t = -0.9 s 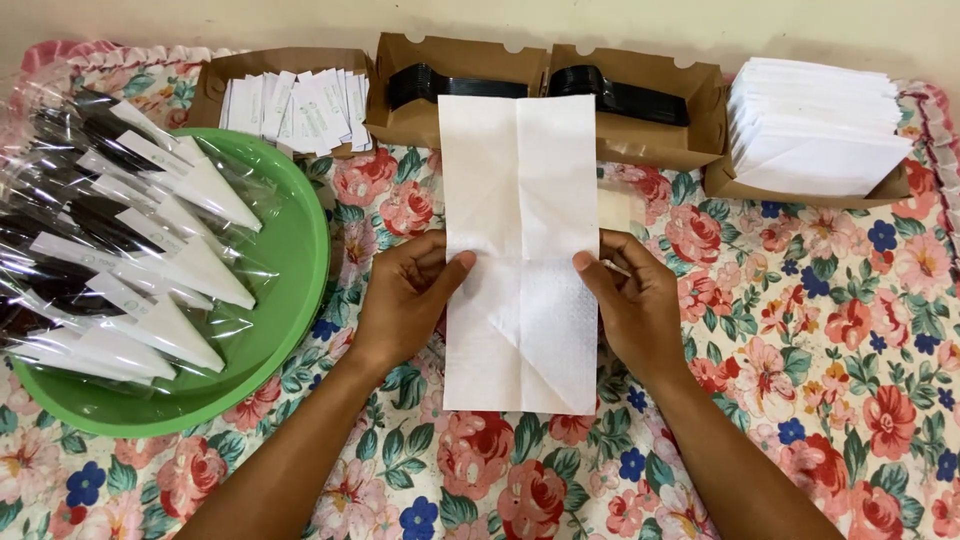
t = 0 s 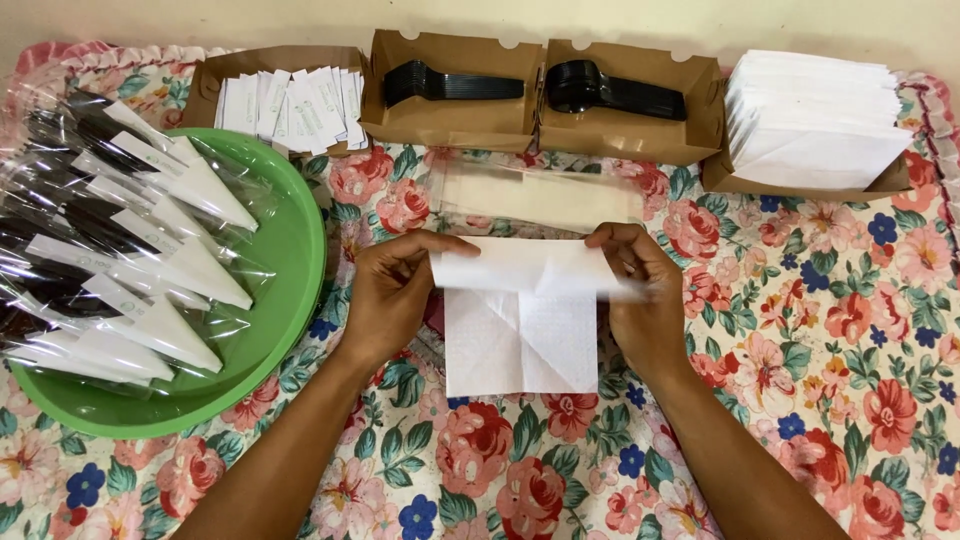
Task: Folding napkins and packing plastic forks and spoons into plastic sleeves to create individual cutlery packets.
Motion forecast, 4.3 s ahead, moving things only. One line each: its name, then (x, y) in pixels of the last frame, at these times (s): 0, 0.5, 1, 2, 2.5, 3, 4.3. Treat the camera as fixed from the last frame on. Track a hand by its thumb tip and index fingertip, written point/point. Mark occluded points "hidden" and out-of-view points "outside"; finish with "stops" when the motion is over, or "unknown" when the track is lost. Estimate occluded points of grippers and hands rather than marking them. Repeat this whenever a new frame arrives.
white paper napkin: (522, 312) (517, 321) (506, 303) (538, 247) (516, 233) (525, 245) (515, 302)
left hand: (446, 250)/(471, 250) (459, 244)/(469, 213) (442, 243)/(444, 226) (470, 269)/(477, 241) (435, 240)/(416, 191) (475, 274)/(457, 193) (473, 317)/(493, 270)
right hand: (602, 241)/(591, 238) (553, 277)/(565, 224) (550, 291)/(562, 225) (583, 251)/(593, 230) (578, 285)/(571, 244) (584, 264)/(598, 223) (564, 313)/(548, 249)

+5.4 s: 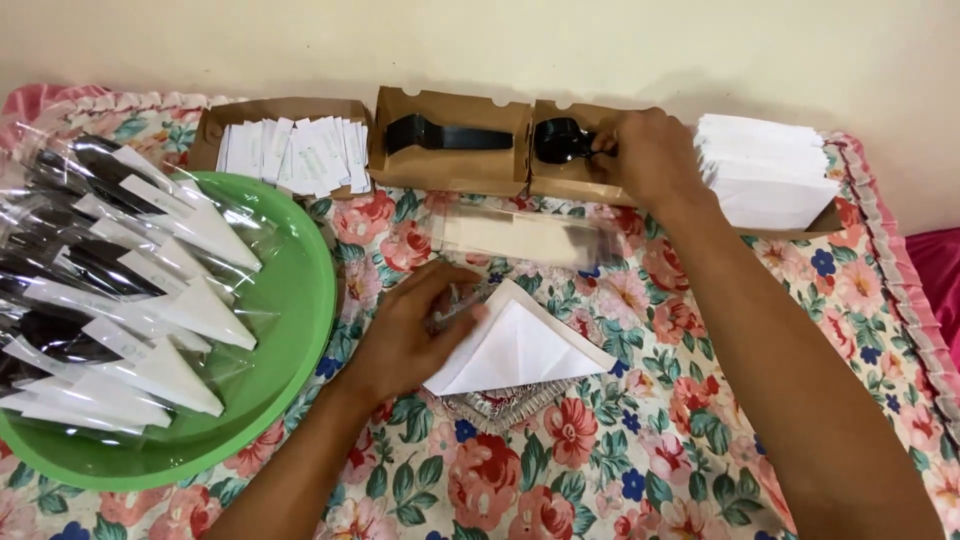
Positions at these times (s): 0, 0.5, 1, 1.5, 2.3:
black plastic spoon: (591, 143) (592, 140) (463, 268) (425, 258) (424, 263)
left hand: (480, 307)/(481, 280) (487, 325)/(490, 282) (446, 275)/(465, 267) (413, 248)/(431, 257) (413, 254)/(432, 261)
right hand: (598, 161)/(600, 148) (600, 151)/(605, 137) (471, 285)/(470, 264) (458, 201)/(451, 187) (462, 138)/(475, 152)

